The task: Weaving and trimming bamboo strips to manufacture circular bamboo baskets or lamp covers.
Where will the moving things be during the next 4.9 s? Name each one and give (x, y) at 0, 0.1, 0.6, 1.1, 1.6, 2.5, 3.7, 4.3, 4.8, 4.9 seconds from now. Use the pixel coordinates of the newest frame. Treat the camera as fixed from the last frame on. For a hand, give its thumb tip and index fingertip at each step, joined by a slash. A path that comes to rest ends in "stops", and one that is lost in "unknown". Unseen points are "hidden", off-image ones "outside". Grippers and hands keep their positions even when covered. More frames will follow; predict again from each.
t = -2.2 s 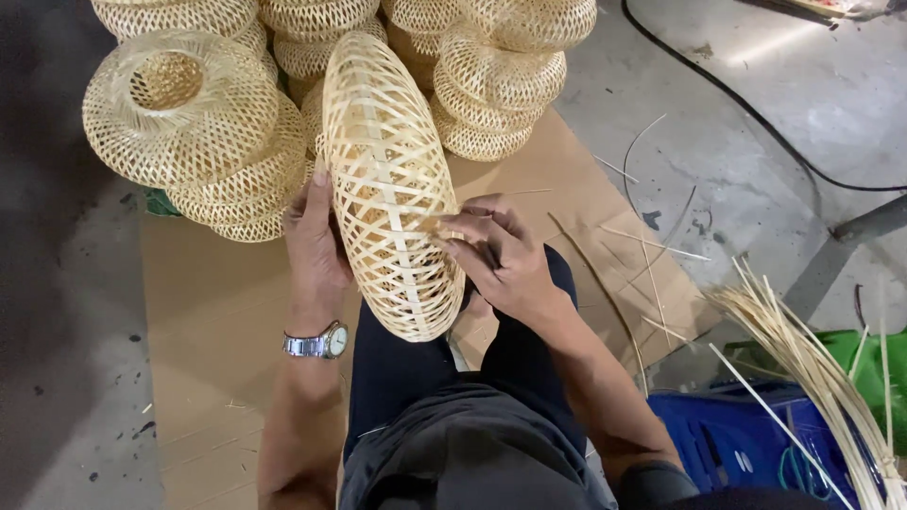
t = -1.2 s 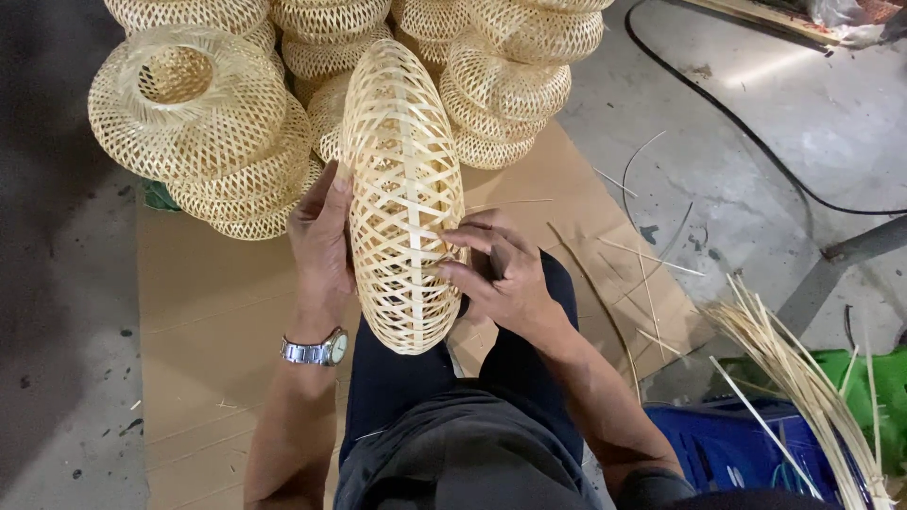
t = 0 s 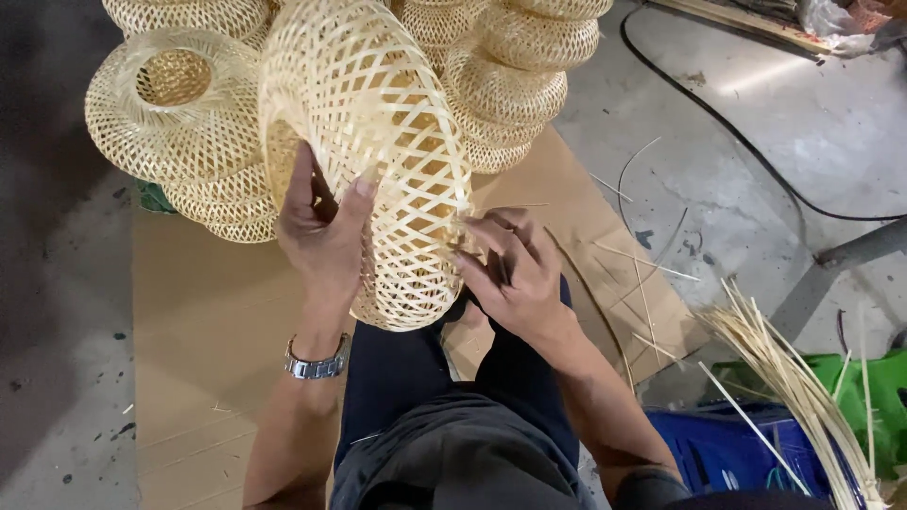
woven bamboo lamp cover: (371, 159) (368, 157) (367, 150) (376, 150) (403, 171) (395, 161) (414, 185) (396, 145) (414, 160) (417, 161)
dark-bladed knife: (496, 266) (498, 266) (498, 262) (510, 233) (495, 242) (504, 239) (506, 248) (512, 240) (504, 247) (504, 248)
left hand: (365, 177)/(307, 138) (368, 179)/(305, 151) (372, 178)/(303, 141) (357, 177)/(307, 139) (353, 177)/(335, 148) (356, 185)/(331, 152) (370, 156)/(383, 166) (380, 165)/(365, 149) (368, 168)/(368, 160) (367, 167)/(369, 161)
right hand: (453, 256)/(470, 221) (455, 250)/(469, 221) (458, 250)/(474, 222) (465, 237)/(481, 194) (448, 262)/(458, 213) (466, 254)/(482, 206) (476, 242)/(477, 220) (459, 253)/(480, 199) (453, 275)/(472, 217) (453, 273)/(470, 219)

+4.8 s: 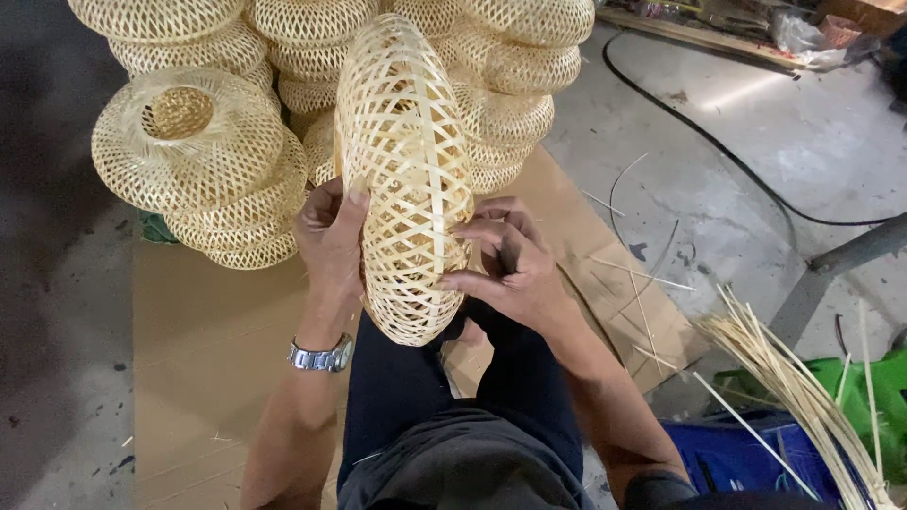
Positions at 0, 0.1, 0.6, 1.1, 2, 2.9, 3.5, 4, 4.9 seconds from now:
woven bamboo lamp cover: (404, 180) (406, 181) (402, 173) (399, 173) (397, 142) (414, 187) (420, 245) (421, 257) (435, 247)
dark-bladed knife: (492, 259) (492, 260) (500, 262) (497, 267) (519, 276) (510, 366) (539, 237) (502, 210) (504, 199)
left hand: (361, 189)/(360, 181) (360, 188)/(361, 182) (371, 191)/(365, 180) (384, 197)/(368, 180) (386, 206)/(361, 182) (340, 165)/(366, 170) (380, 184)/(399, 197) (373, 228)/(383, 169) (419, 279)/(396, 212)
right hand: (445, 288)/(460, 231) (444, 286)/(459, 234) (448, 286)/(463, 233) (444, 284)/(461, 236) (464, 257)/(490, 222) (509, 321)/(489, 311) (481, 258)/(511, 161) (469, 270)/(477, 175) (468, 256)/(486, 167)

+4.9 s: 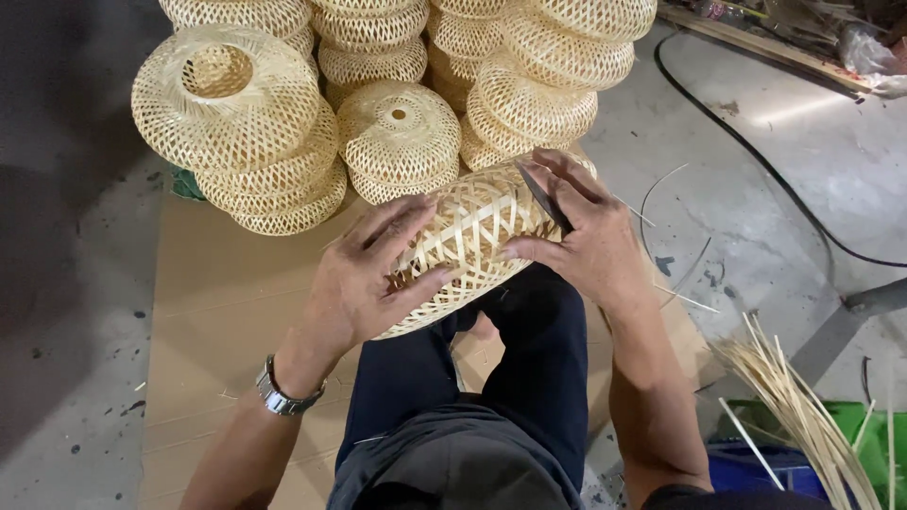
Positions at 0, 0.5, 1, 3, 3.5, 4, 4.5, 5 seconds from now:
woven bamboo lamp cover: (468, 244) (473, 239) (458, 238) hidden hidden (470, 221) (484, 246) (486, 251)
dark-bladed knife: (550, 203) (552, 206) (597, 268) (846, 463) (824, 471) hidden hidden hidden
thin bamboo strip: (751, 443) (751, 443) (751, 443) (751, 443) outside (708, 302) (561, 299) (549, 299)
left hand: (449, 276)/(433, 204) (451, 284)/(423, 205) (417, 267)/(394, 204) unknown
right hand: (501, 256)/(529, 166) (502, 265)/(534, 170) (581, 241)/(572, 226) (811, 465)/(795, 437) (729, 409)/(732, 396) (656, 300)/(651, 289) (567, 305)/(550, 297) (555, 306)/(538, 301)

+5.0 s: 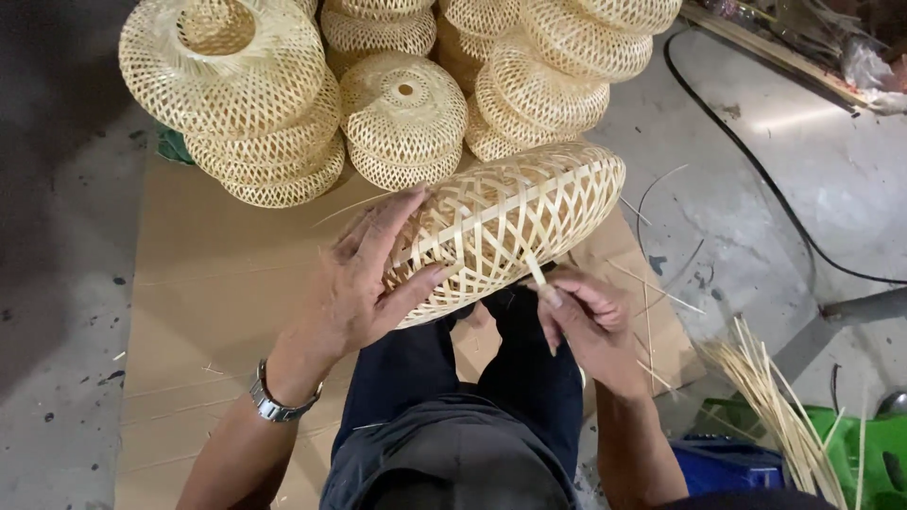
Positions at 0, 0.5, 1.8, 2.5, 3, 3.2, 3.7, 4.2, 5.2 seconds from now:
woven bamboo lamp cover: (489, 231) (479, 228) (463, 221) (460, 222) (460, 225) (465, 220) (483, 230) (444, 208) (564, 236)
thin bamboo strip: (544, 286) (521, 297) (498, 273) (482, 261) (475, 261) (475, 259) (783, 420) outside (615, 387)
left hand: (445, 278)/(419, 193) (426, 260)/(419, 195) (428, 224)/(400, 144) (448, 221)/(403, 150) (448, 222)/(405, 153) (445, 220)/(404, 149) (546, 252)/(542, 200) outside (904, 329)/outside
right hand: (549, 293)/(533, 287) (528, 302)/(515, 293) (498, 275)/(496, 273) (485, 267)/(485, 271) (484, 272)/(481, 270) (485, 275)/(483, 274) (844, 327)/(835, 318) outside (818, 509)/outside

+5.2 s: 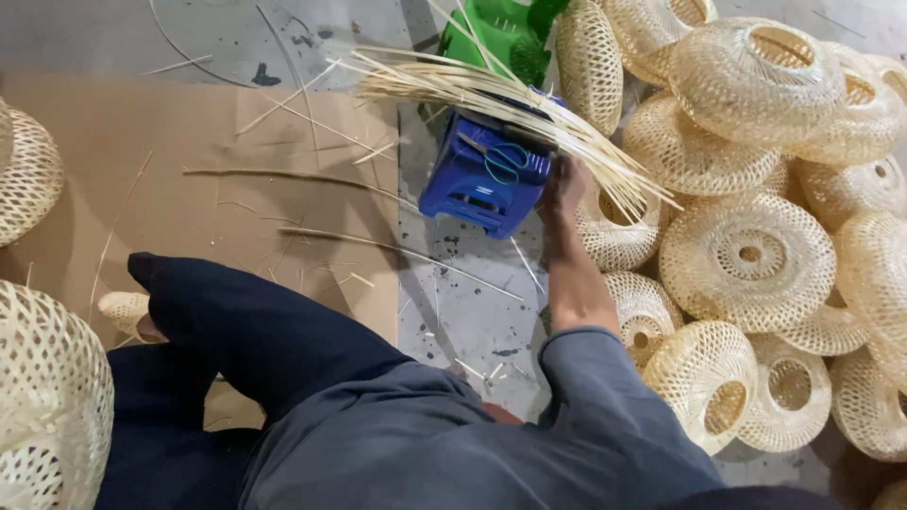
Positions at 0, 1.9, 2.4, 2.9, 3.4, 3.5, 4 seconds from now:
woven bamboo lamp cover: (45, 399) hidden hidden outside outside outside outside
long pale bamboo strip: hidden hidden (500, 122) (315, 277) outside outside outside
right hand: (555, 156)/(558, 162) (504, 132)/(510, 130) (501, 126)/(501, 125) (272, 261)/(269, 258) (75, 484)/(50, 472) outside unknown

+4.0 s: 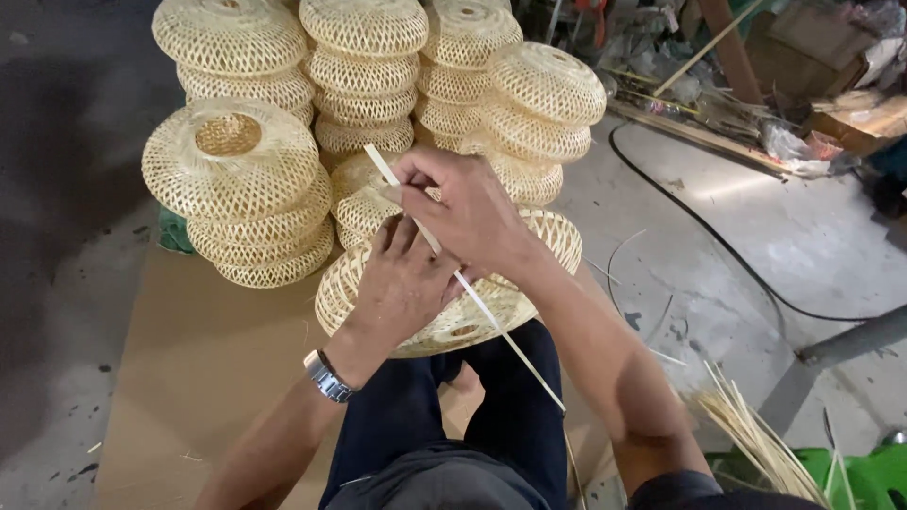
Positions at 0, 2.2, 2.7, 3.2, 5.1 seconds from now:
woven bamboo lamp cover: (451, 280) hidden hidden hidden (391, 304)
long pale bamboo strip: (468, 288) (539, 291) (509, 287) hidden outside
right hand: (388, 195)/(393, 182) (729, 328)/(725, 325) (698, 324)/(713, 327) (734, 334)/(732, 330) (750, 483)/(751, 491)

